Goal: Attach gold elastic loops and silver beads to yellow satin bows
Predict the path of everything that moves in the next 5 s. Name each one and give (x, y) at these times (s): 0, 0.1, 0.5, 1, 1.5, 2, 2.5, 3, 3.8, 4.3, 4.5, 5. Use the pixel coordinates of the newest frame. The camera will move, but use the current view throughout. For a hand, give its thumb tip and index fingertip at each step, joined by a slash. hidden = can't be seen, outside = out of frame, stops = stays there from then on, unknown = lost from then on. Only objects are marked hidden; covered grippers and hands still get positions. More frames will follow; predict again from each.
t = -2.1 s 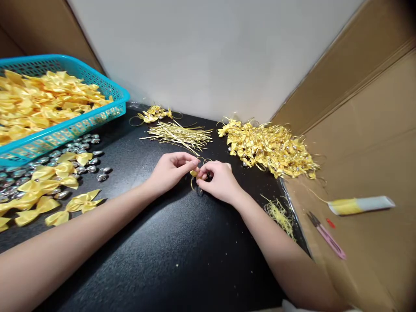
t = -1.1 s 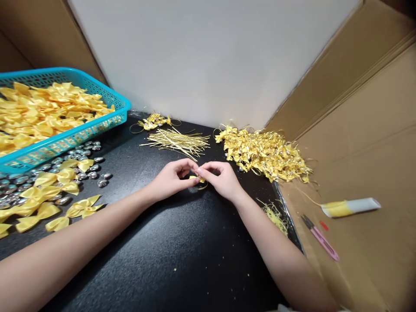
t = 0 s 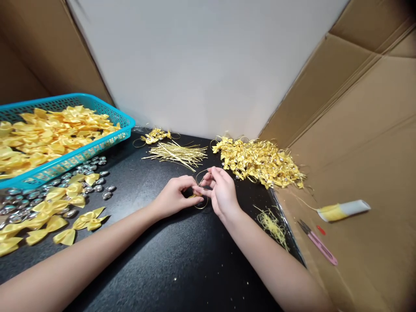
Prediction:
yellow satin bow with bead: (194, 196) (192, 194) (194, 196) (185, 191) (185, 172) (190, 173) (198, 190) (197, 190) (197, 195) stops
gold elastic cord: (202, 174) (204, 175) (209, 180) (207, 175) (196, 175) (198, 172) (200, 177) (200, 165) (212, 175) (209, 180) (203, 186) (202, 187)
left hand: (202, 198)/(197, 198) (199, 194)/(196, 195) (201, 192)/(196, 180) (200, 192)/(191, 192) (193, 176)/(190, 160) (195, 177)/(194, 164) (203, 185)/(201, 173) (202, 182)/(197, 172) (204, 187)/(201, 175) (201, 183)/(199, 173) (201, 184)/(199, 174) (202, 188)/(202, 178)
right hand: (210, 165)/(209, 172) (214, 167)/(213, 170) (219, 167)/(219, 172) (218, 164)/(216, 170) (201, 179)/(199, 185) (205, 175)/(199, 176) (197, 173)/(193, 174) (213, 163)/(210, 145) (227, 163)/(225, 156) (211, 176)/(212, 176) (201, 187)/(202, 186) (200, 188)/(204, 191)

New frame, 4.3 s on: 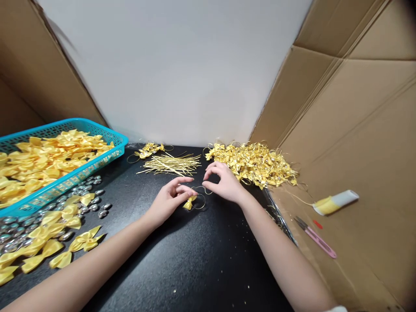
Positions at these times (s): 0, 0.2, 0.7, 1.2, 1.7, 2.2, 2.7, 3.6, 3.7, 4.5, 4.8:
gold elastic cord: (202, 187) (197, 193) (196, 195) (196, 192) (191, 196) (192, 197) (195, 193) (201, 193) (205, 193) (215, 202) (218, 212)
left hand: (194, 191)/(192, 181) (194, 192)/(193, 182) (196, 196)/(196, 186) (198, 200)/(197, 191) (194, 196)/(187, 196) (192, 193)/(188, 193) (191, 192)/(187, 192) (193, 192)/(187, 195) (193, 192)/(187, 194) (191, 197)/(192, 197) (191, 201)/(192, 200)
right hand: (204, 183)/(205, 183) (195, 195)/(196, 193) (195, 196)/(199, 198) (196, 190)/(198, 191) (191, 194)/(194, 195) (192, 199)/(194, 198) (195, 194)/(197, 195) (205, 198)/(202, 195) (210, 196)/(208, 196) (227, 204)/(229, 207) (205, 203)/(206, 199)

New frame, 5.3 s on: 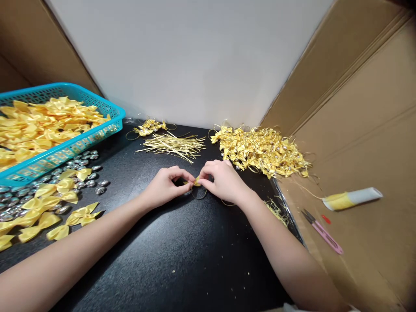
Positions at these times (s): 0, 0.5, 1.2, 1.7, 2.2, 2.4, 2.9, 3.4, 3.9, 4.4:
right hand: (198, 182)/(201, 185) (196, 179)/(199, 182) (198, 177)/(200, 181) (198, 178)/(201, 181) (199, 176)/(202, 180) (198, 176)/(201, 180) (198, 176)/(201, 180) (201, 175)/(204, 179) (203, 172)/(205, 176) (203, 172)/(206, 176)

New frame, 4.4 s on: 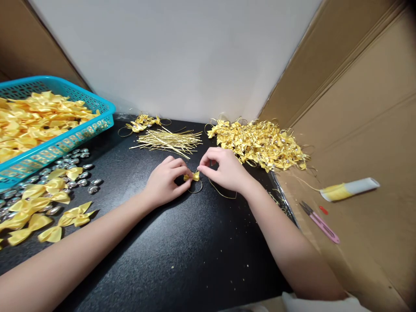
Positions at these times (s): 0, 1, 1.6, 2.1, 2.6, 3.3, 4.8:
yellow satin bow with bead: (192, 177) (193, 176) (190, 176) (192, 176) (192, 175) (192, 175) (203, 190)
gold elastic cord: (218, 191) (214, 187) (212, 183) (211, 183) (212, 182) (212, 181) (225, 176)
left hand: (191, 179)/(191, 180) (191, 178)/(191, 179) (189, 179)/(190, 176) (194, 178)/(194, 178) (193, 176)/(193, 179) (193, 176)/(192, 179) (202, 190)/(199, 194)
right hand: (199, 168)/(202, 172) (202, 169)/(205, 172) (205, 169)/(209, 172) (205, 168)/(208, 172) (207, 166)/(211, 171) (207, 169)/(215, 173) (317, 219)/(317, 220)

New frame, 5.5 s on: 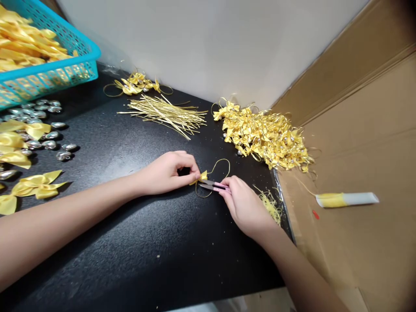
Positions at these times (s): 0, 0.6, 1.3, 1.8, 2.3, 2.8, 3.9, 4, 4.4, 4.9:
yellow satin bow with bead: (200, 178) (200, 177) (199, 178) (198, 170) (221, 167) (218, 156) (210, 165) (210, 166) (211, 166) (214, 171)
pink thread snips: (215, 185) (214, 184) (220, 180) (251, 166) (291, 195) (300, 205) stops
left hand: (201, 177)/(197, 182) (201, 178)/(196, 183) (194, 182)/(199, 178) (197, 175)/(195, 172) (216, 173)/(219, 161) (219, 161)/(218, 148) (211, 171)/(209, 169) (212, 172)/(208, 169) (207, 171)/(204, 177) (207, 170)/(201, 181)
right hand: (221, 190)/(218, 190) (218, 186)/(218, 190) (218, 185)/(212, 176) (257, 172)/(252, 169) (294, 193)/(289, 184) (228, 158)/(221, 164) (219, 170)/(214, 175) (218, 171)/(213, 175) (217, 171)/(211, 176) (222, 174)/(222, 190)

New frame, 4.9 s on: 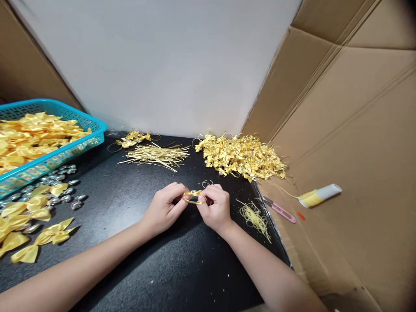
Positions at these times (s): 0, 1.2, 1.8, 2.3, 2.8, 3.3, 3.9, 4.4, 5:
left hand: (189, 194)/(186, 204) (189, 196)/(186, 204) (191, 196)/(182, 211) (189, 193)/(180, 208) (196, 202)/(195, 197) (190, 207)/(195, 200) (191, 204)/(194, 195) (194, 199)/(196, 190) (192, 193)/(195, 188)
right hand: (200, 195)/(203, 208) (198, 196)/(202, 210) (194, 199)/(200, 211) (198, 200)/(203, 210) (201, 200)/(205, 208) (198, 204)/(202, 203) (203, 197)/(203, 197) (198, 194)/(192, 193) (196, 187)/(193, 188)

